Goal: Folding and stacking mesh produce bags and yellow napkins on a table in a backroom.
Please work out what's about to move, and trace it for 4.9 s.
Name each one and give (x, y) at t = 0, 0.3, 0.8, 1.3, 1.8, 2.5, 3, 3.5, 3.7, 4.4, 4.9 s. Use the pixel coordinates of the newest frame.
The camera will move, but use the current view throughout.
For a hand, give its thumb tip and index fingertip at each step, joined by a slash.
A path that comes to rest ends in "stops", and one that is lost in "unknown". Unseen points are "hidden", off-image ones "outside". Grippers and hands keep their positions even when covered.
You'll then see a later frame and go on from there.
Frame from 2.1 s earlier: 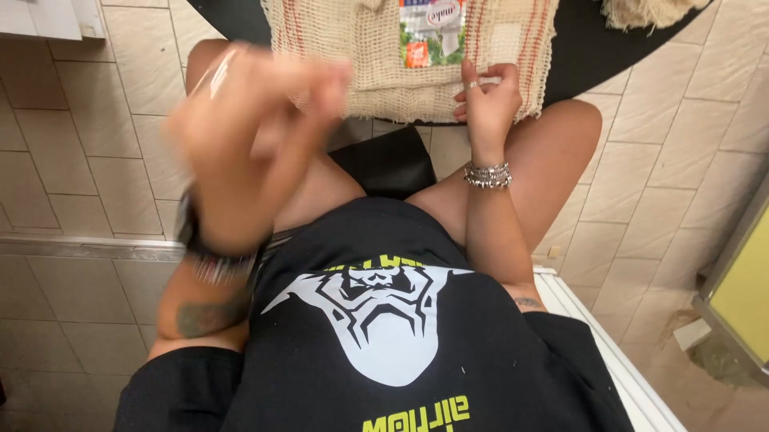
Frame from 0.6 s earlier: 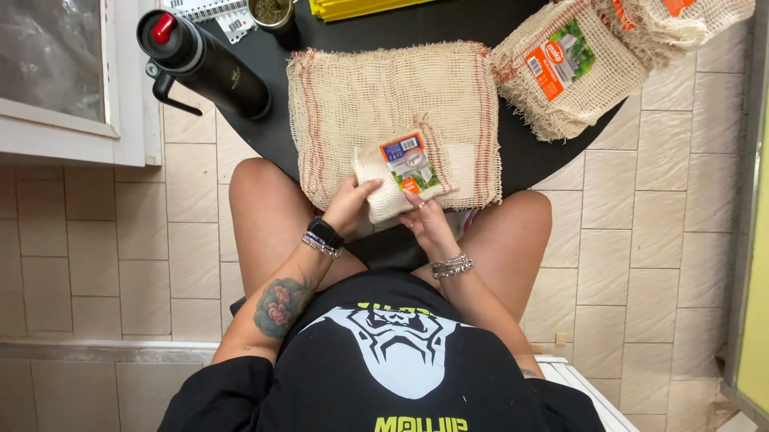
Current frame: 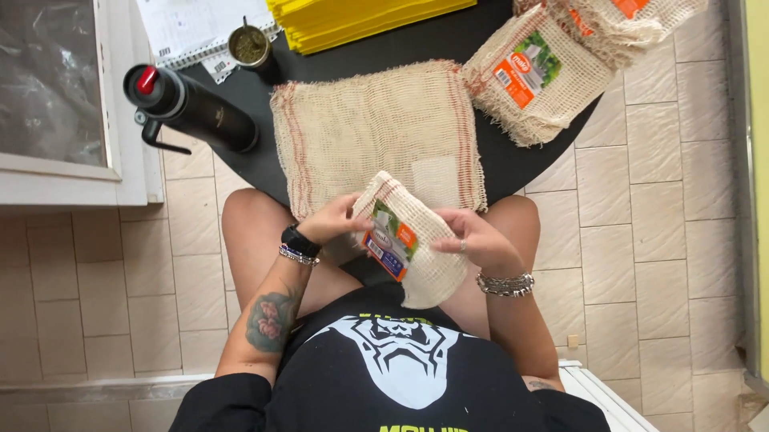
cream mesh cloth with blue and orange label: (406, 240) (426, 216) (544, 73) (537, 73) stops
cream mesh cloth with orange label: (376, 134) (376, 134) (376, 134) (380, 138) (381, 143) (331, 247) (357, 252) (357, 295) (357, 298) (354, 286) (377, 272)
left hand: (384, 228)/(382, 192) (407, 213)/(406, 192) (509, 58)/(510, 23) (348, 215)/(338, 204) (319, 226)/(312, 219) (277, 216)/(294, 186) (372, 279)/(376, 258) (367, 297)/(367, 273) (355, 291)/(366, 278) (371, 284)/(359, 268) (354, 280)/(351, 278)
right hand: (420, 249)/(408, 223) (476, 226)/(479, 201) (561, 109)/(602, 79) (469, 201)/(480, 199) (480, 196)/(484, 202) (388, 265)/(400, 256) (383, 258)/(411, 239) (374, 291)/(378, 288) (378, 289)/(385, 281) (366, 288)/(381, 280) (397, 252)/(410, 248)

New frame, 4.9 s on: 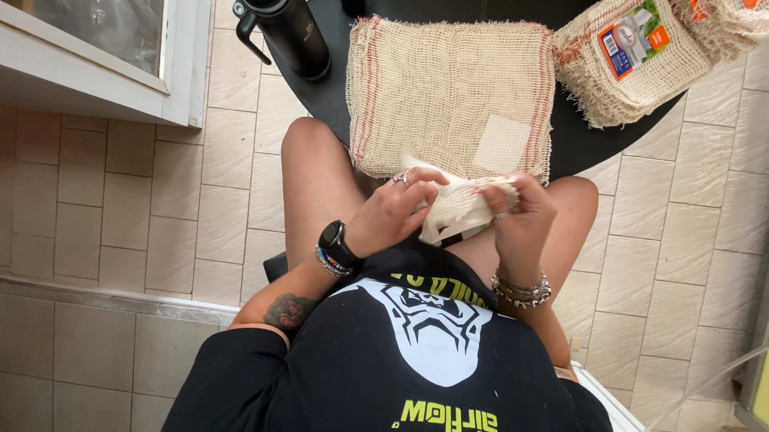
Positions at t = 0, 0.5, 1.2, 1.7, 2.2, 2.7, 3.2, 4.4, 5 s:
cream mesh cloth with orange label: (459, 202) (487, 191) (502, 58) (435, 127) (435, 128) (432, 117) (430, 126) (429, 128) (435, 92)
left hand: (430, 207)/(432, 201) (448, 234)/(438, 212) outside (384, 178)/(393, 167) (405, 109)/(394, 96) (400, 59)/(400, 59) (391, 61)/(395, 53) (395, 161)/(395, 155) (398, 82)/(387, 76)
right hand: (482, 186)/(495, 185) (546, 186)/(561, 197) (636, 32)/(641, 36) (480, 183)/(481, 177) (477, 104)/(482, 108) (465, 78)/(479, 76) (471, 78)/(478, 63) (481, 157)/(484, 148) (469, 89)/(481, 91)

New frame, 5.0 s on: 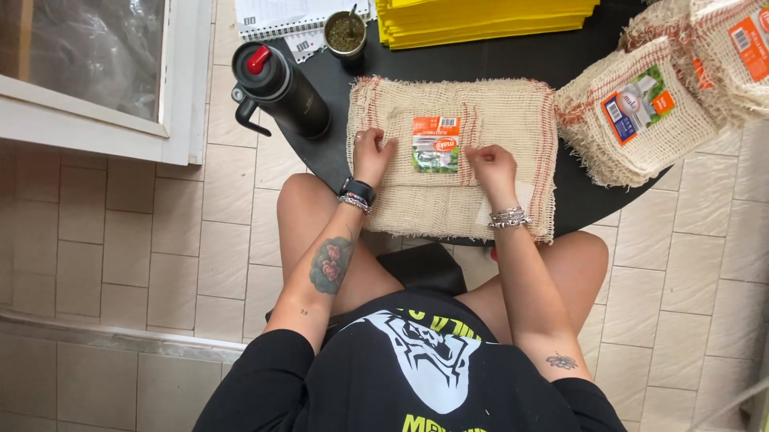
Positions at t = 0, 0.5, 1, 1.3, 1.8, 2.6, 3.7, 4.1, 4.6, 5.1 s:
cream mesh cloth with orange label: (433, 146) (470, 194) (470, 206) (510, 213) (577, 172) (641, 110) stops
cream mesh cloth with orange label: (463, 192) (463, 192) (463, 192) (463, 192) (463, 192) (462, 145) (449, 177) (452, 195) (425, 335) (471, 372)
left hand: (395, 140)/(383, 134) (422, 213)/(405, 207) (492, 177)/(492, 158) (503, 193)/(499, 175) (568, 146)/(589, 127) (395, 226)/(387, 210) (363, 227)/(365, 214) (344, 205)/(346, 184) (422, 247)/(429, 235) (476, 316)/(484, 288)
right hand: (466, 150)/(478, 150) (516, 167)/(537, 151) (480, 240)/(496, 238) (529, 236)/(544, 224) (598, 212)/(635, 188) (521, 228)/(537, 225) (526, 251)/(527, 242) (547, 248)/(552, 248) (476, 313)/(484, 306) (480, 286)/(492, 289)

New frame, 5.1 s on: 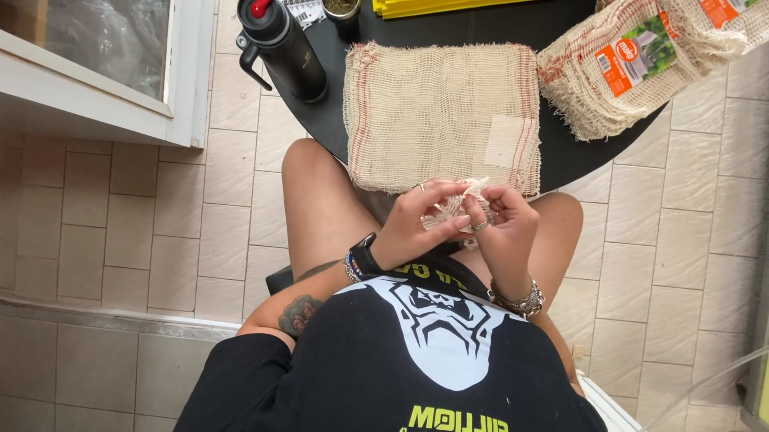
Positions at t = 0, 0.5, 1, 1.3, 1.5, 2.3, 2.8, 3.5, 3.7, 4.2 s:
cream mesh cloth with orange label: (454, 210) (451, 221) (448, 213) (438, 207) (431, 210) (458, 185) (494, 71) (437, 145) (438, 116) (438, 116)
left hand: (464, 217)/(471, 189) (451, 215)/(463, 192) (445, 218)/(458, 196) (436, 220)/(453, 190) (421, 223)/(441, 188) (389, 170)/(390, 160) (411, 97)/(414, 88) (394, 154)/(395, 142) (397, 100)/(393, 91) (398, 133)/(385, 135)
right hand: (468, 195)/(479, 199) (453, 212)/(466, 216) (459, 197)/(466, 198) (458, 194)/(469, 190) (448, 196)/(452, 205) (546, 179)/(565, 182) (580, 110)/(598, 110) (475, 151)/(484, 148) (476, 100)/(489, 91) (466, 141)/(479, 141)

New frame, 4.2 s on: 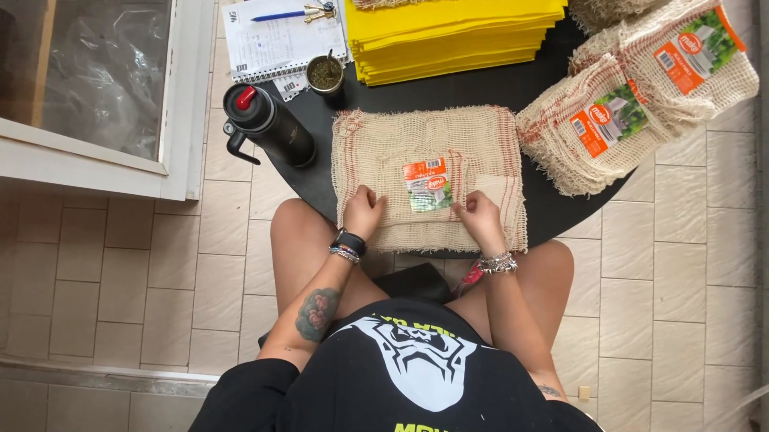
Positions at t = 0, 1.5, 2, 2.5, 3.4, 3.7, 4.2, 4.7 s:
cream mesh cloth with orange label: (423, 186) (429, 214) (446, 264) (495, 236) (604, 136) (600, 130) (587, 129) (587, 129)
cream mesh cloth with red stripes: (429, 142) (429, 142) (429, 142) (429, 142) (429, 142) (429, 142) (429, 142) (432, 178)
left hand: (386, 199)/(373, 201) (414, 255)/(394, 228) (430, 257)/(437, 210) (482, 215)/(485, 200) (561, 105)/(562, 96) (561, 112)/(594, 86) (406, 190)/(405, 183) (397, 260)/(394, 249)
right hand: (453, 205)/(465, 204) (439, 231)/(436, 237) (467, 271)/(451, 244) (519, 248)/(532, 230) (596, 167)/(641, 140) (604, 159)/(644, 141) (518, 235)/(522, 231) (513, 236)/(516, 236)

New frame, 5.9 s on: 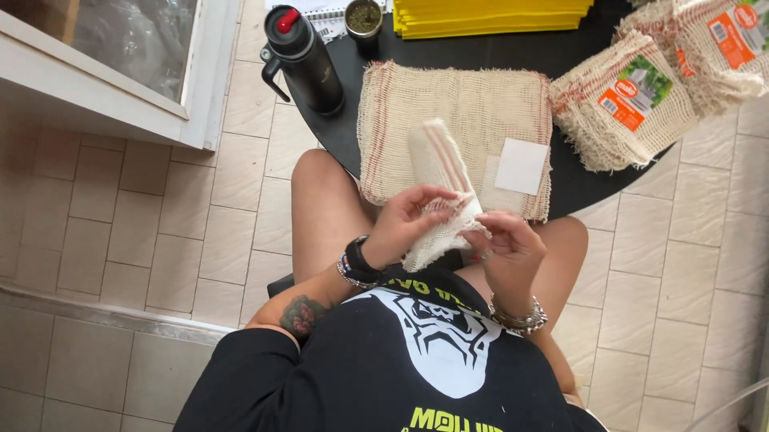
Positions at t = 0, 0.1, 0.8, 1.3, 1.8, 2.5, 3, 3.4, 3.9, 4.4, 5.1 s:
cream mesh cloth with red stripes: (441, 198) (445, 204) (441, 222) (427, 226) (439, 218) (456, 217) (478, 208) (499, 260) (498, 219) (447, 141) (457, 145)
left hand: (441, 210)/(454, 186) (453, 228)/(455, 192) (437, 231)/(438, 211) (427, 212)/(422, 204) (432, 231)/(445, 206) (411, 227)/(427, 224) (397, 220)/(412, 215) (434, 260)/(415, 250) (444, 204)/(427, 185) (418, 118)/(409, 96) (429, 152)/(434, 155)
right hand: (459, 232)/(476, 219) (456, 228)/(473, 215) (445, 227)/(461, 224) (443, 221)/(466, 224) (445, 214)/(465, 215) (471, 197)/(488, 200) (544, 211)/(568, 217) (580, 244)/(606, 260) (576, 214)/(599, 219) (503, 146)/(518, 143) (459, 170)/(459, 162)

